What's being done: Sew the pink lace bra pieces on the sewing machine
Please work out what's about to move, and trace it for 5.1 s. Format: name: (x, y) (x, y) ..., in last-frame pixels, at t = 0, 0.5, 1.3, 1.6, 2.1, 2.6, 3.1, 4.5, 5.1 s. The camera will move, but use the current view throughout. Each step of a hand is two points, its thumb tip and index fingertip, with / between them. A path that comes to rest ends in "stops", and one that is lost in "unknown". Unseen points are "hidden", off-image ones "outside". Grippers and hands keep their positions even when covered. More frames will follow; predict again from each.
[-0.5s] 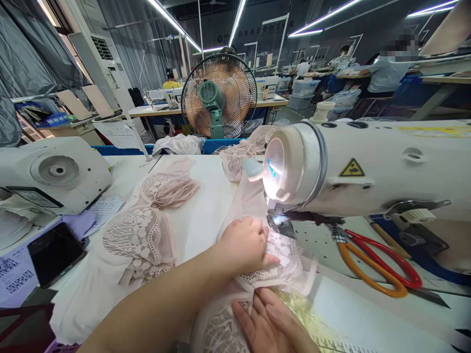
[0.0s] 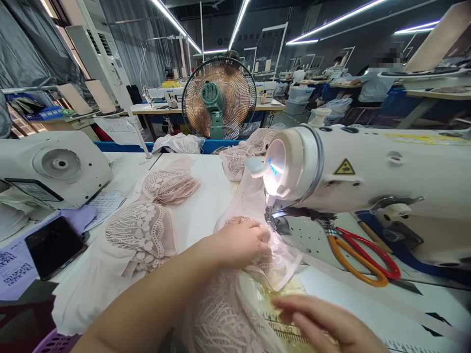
pink lace bra piece: (243, 275) (239, 277) (242, 272) (242, 268) (242, 266) (237, 254) (235, 245) (244, 238) (248, 240)
left hand: (255, 260)/(267, 258) (274, 285)/(271, 272) (267, 266)/(266, 260) (260, 243)/(266, 245) (261, 246)/(266, 245) (255, 229)/(263, 230) (251, 220)/(254, 221) (247, 246)/(261, 226) (250, 240)/(260, 227)

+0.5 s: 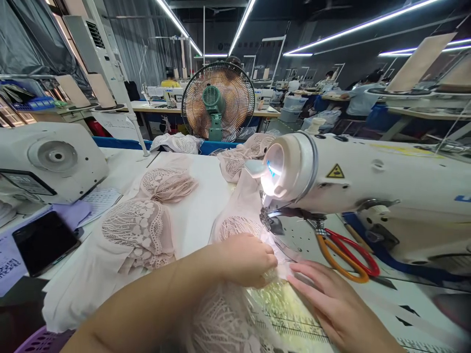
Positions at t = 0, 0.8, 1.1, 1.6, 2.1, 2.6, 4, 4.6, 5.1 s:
pink lace bra piece: (235, 275) (238, 270) (237, 266) (238, 264) (233, 253) (232, 244) (240, 238) (244, 240) (245, 236)
left hand: (269, 282)/(266, 269) (262, 264)/(261, 258) (256, 243)/(261, 245) (257, 245)/(261, 244) (251, 229)/(259, 230) (247, 220)/(250, 221) (244, 245)/(257, 226) (246, 239)/(255, 227) (252, 226)/(249, 224)
right hand: (307, 296)/(286, 279) (279, 266)/(269, 259) (272, 255)/(266, 241) (274, 259)/(265, 243) (274, 259)/(265, 246) (273, 253)/(268, 259) (273, 260)/(261, 248) (274, 255)/(261, 245) (274, 246)/(262, 241)

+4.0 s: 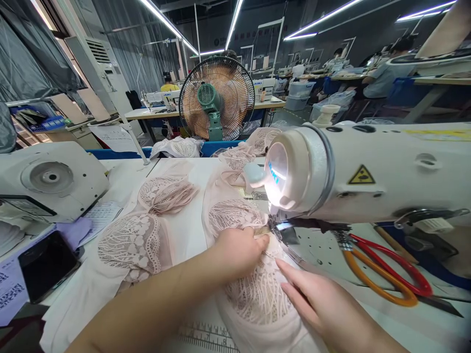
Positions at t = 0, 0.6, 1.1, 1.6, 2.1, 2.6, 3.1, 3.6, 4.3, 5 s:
pink lace bra piece: (247, 250) (252, 252) (252, 248) (253, 242) (252, 237) (254, 225) (253, 219) (253, 213) (246, 203) (244, 196)
left hand: (251, 259)/(265, 236) (253, 252)/(264, 236) (260, 236)/(256, 233) (260, 259)/(255, 238) (251, 281)/(252, 228) (242, 246)/(246, 204) (241, 235)/(241, 198) (237, 217)/(233, 192) (275, 298)/(273, 273) (270, 262)/(273, 263)
right hand: (286, 279)/(271, 261) (288, 271)/(272, 257) (286, 260)/(273, 253) (300, 292)/(292, 298) (300, 282)/(280, 267) (297, 276)/(280, 257) (298, 278)/(281, 258) (296, 276)/(281, 258) (304, 295)/(296, 295) (297, 284)/(278, 267)

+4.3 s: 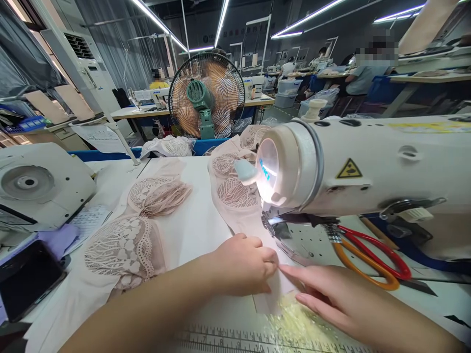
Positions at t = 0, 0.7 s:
left hand: (271, 294)/(268, 269) (264, 259)/(268, 259)
right hand: (298, 289)/(290, 289) (291, 278)/(272, 262)

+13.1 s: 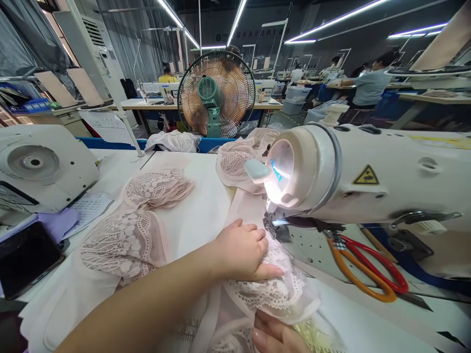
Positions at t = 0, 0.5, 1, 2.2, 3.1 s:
pink lace bra piece: (254, 294) (251, 279) (239, 283) (234, 277) (229, 262)
left hand: (283, 277)/(265, 247) (273, 263)/(257, 229) (255, 268)/(258, 268) (258, 257)/(262, 262) (255, 242)/(260, 242)

